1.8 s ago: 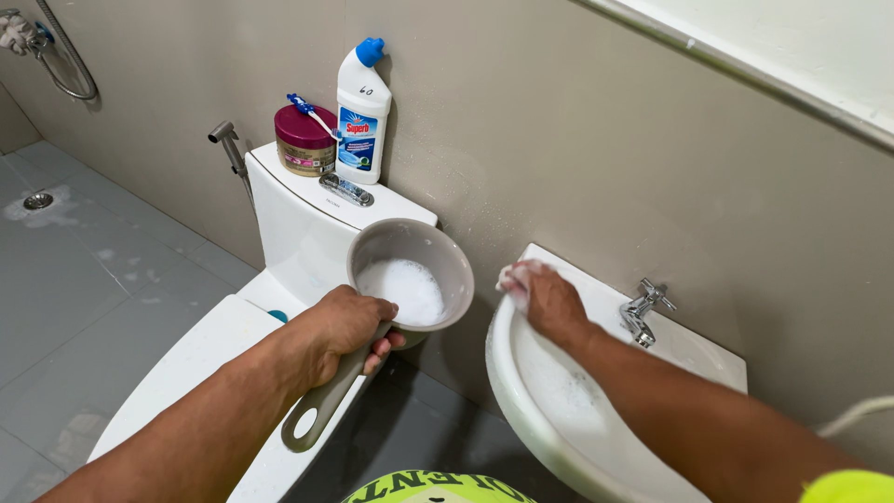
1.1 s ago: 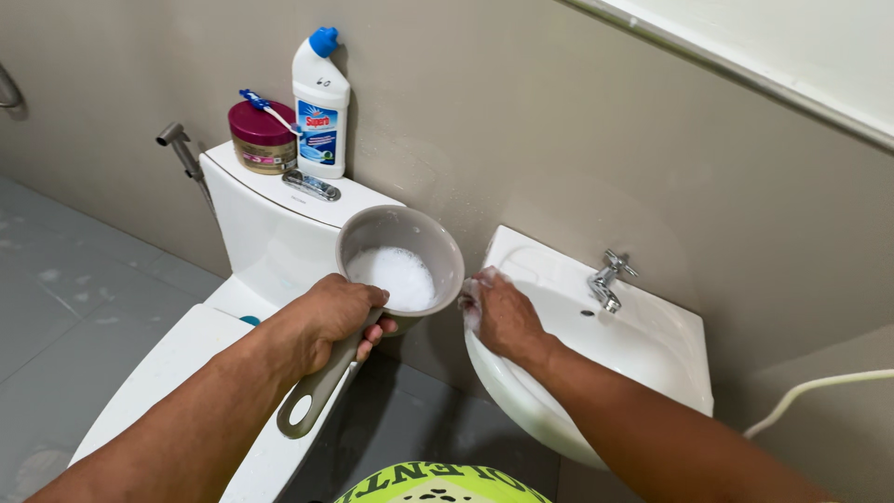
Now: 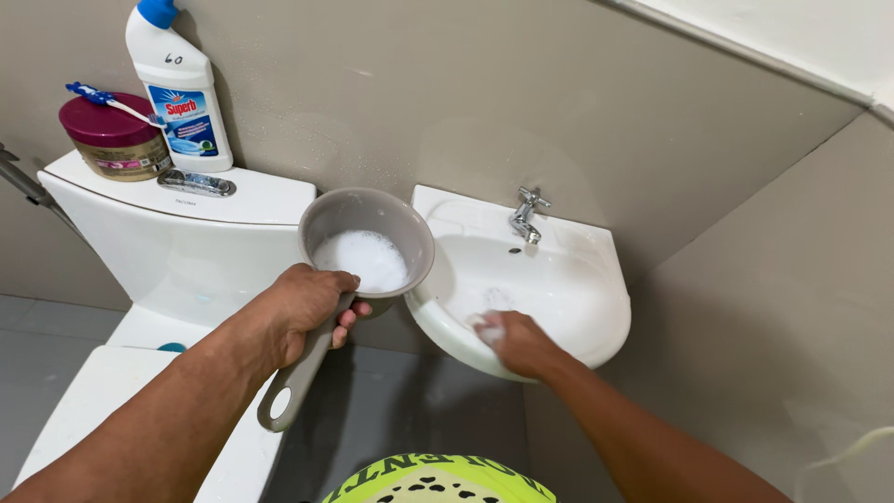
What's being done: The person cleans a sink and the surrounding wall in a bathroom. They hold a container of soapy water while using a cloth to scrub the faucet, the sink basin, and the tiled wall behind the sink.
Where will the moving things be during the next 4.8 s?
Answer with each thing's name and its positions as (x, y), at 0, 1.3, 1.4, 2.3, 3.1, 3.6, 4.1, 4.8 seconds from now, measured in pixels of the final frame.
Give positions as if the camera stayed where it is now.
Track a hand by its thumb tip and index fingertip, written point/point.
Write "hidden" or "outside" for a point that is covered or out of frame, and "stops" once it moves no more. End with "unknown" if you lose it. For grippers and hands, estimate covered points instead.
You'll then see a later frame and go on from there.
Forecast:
gray plastic dipper with handle: (363, 256) (379, 257) (380, 259) (382, 267) (378, 266) (390, 262) (395, 261) (398, 263)
white soapy cloth: (487, 330) (481, 326) (500, 332) (459, 302) (519, 287) (485, 285) (523, 311) (517, 318)
left hand: (354, 279)/(359, 295) (374, 282)/(378, 297) (375, 284)/(382, 297) (372, 293)/(378, 312) (370, 291)/(370, 306) (379, 291)/(375, 303) (387, 287)/(385, 301) (389, 288)/(387, 300)
right hand: (475, 325)/(481, 319) (476, 331)/(468, 321) (492, 344)/(482, 334) (463, 313)/(457, 300) (517, 285)/(520, 278) (489, 289)/(494, 284) (526, 323)/(526, 310) (512, 331)/(512, 319)

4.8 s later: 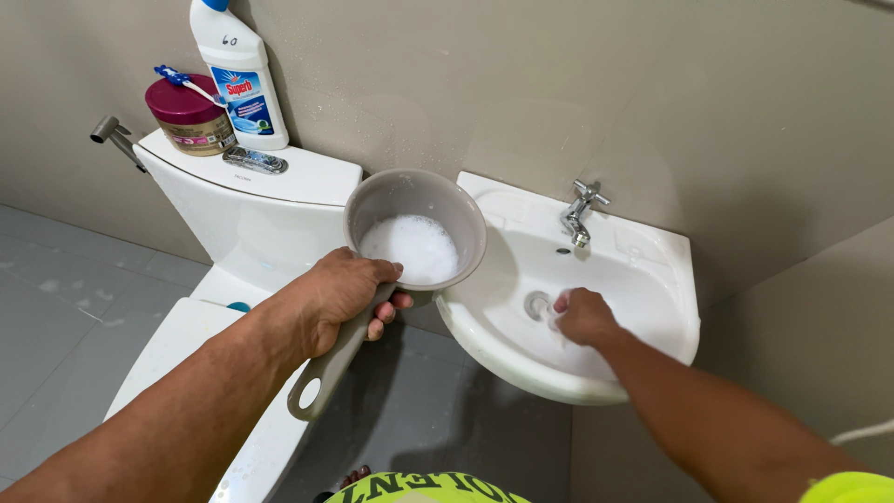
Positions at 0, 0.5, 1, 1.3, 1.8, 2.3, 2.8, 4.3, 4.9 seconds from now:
gray plastic dipper with handle: (411, 242) (413, 243) (426, 238) (462, 247) (507, 246) (464, 222) (429, 212) (365, 219) (371, 219)
white soapy cloth: (555, 316) (589, 317) (559, 338) (570, 286) (498, 293) (620, 286) (588, 327) (513, 279) (555, 305)
left hand: (397, 266)/(398, 279) (400, 265)/(401, 280) (414, 258)/(409, 275) (442, 265)/(428, 266) (484, 283)/(450, 259) (451, 248)/(442, 250) (418, 233)/(420, 249) (353, 243)/(355, 257) (359, 241)/(361, 254)
right hand: (548, 329)/(550, 317) (582, 332)/(582, 324) (554, 350)/(555, 339) (568, 279)/(565, 275) (490, 294)/(480, 262) (607, 277)/(601, 270) (603, 340)/(590, 335) (505, 294)/(517, 277) (562, 311)/(560, 293)

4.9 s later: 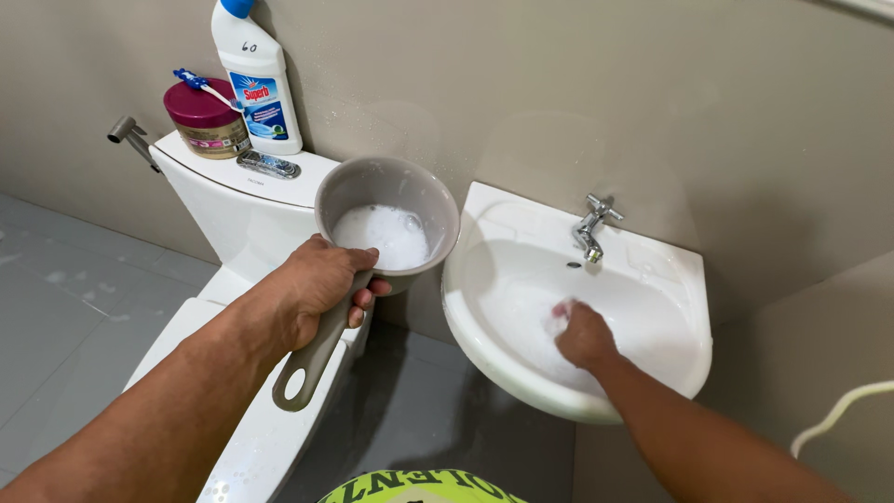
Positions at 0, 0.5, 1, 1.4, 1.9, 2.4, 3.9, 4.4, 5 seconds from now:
gray plastic dipper with handle: (384, 229) (397, 228) (417, 234) (414, 235) (423, 225) (421, 225) (475, 255) (475, 267) (500, 278)
white soapy cloth: (562, 319) (556, 334) (570, 320) (594, 347) (601, 341) (570, 358) (585, 367) (592, 311) (657, 282)
left hand: (371, 251)/(373, 263) (385, 254)/(384, 265) (403, 258)/(403, 273) (402, 256)/(401, 267) (411, 250)/(416, 265) (410, 248)/(414, 260) (462, 277)/(458, 281) (465, 295)/(460, 303) (495, 308)/(490, 316)
right hand: (568, 325)/(567, 307) (555, 337)/(562, 320) (591, 334)/(583, 313) (601, 357)/(595, 361) (609, 348)/(601, 346) (574, 367)/(544, 354) (583, 371)/(576, 370) (618, 325)/(575, 296) (671, 293)/(660, 289)

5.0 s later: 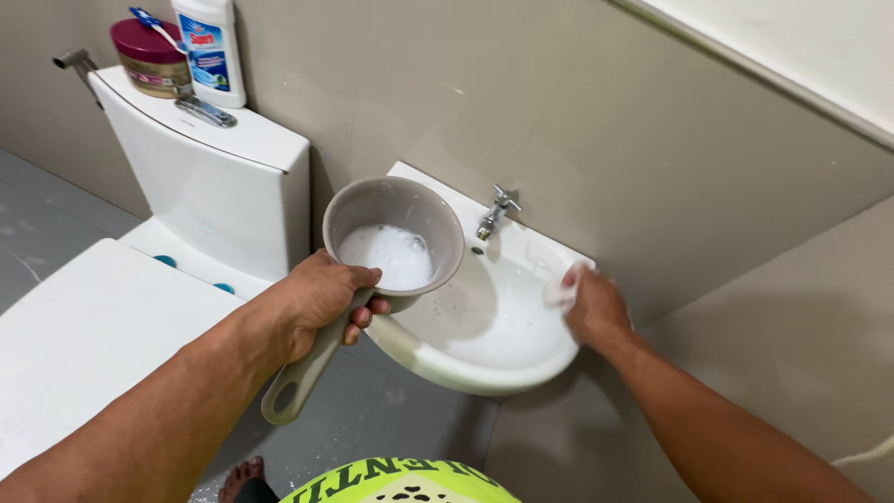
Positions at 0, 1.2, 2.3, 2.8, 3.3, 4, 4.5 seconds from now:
gray plastic dipper with handle: (390, 249) (403, 258) (536, 304) (495, 300) (472, 292) (466, 289) (460, 287)
white soapy cloth: (562, 292) (562, 301) (518, 305) (597, 275) (565, 280) (546, 300) (524, 270)
left hand: (377, 274)/(377, 284) (379, 280)/(373, 278) (520, 324)/(506, 317) (482, 317)/(470, 318) (455, 312)/(443, 304) (451, 310)/(441, 304) (444, 308)/(431, 301)
right hand: (572, 303)/(564, 299) (566, 323)/(563, 289) (513, 303)/(506, 290) (599, 272)/(604, 265) (568, 287)/(581, 274) (554, 313)/(564, 292) (518, 292)/(518, 268)

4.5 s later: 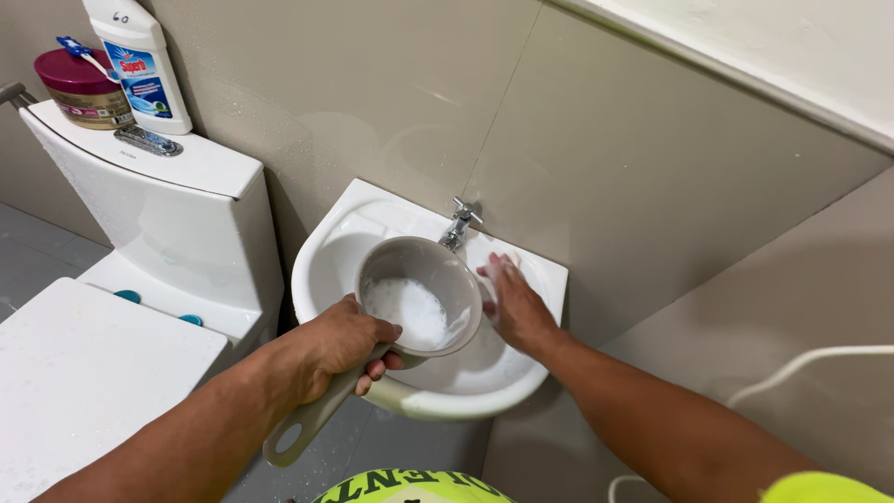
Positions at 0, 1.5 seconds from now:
gray plastic dipper with handle: (415, 306) (467, 311)
white soapy cloth: (494, 275) (548, 301)
left hand: (396, 331)/(386, 322) (447, 331)/(445, 339)
right hand: (490, 299)/(488, 274) (543, 308)/(556, 300)

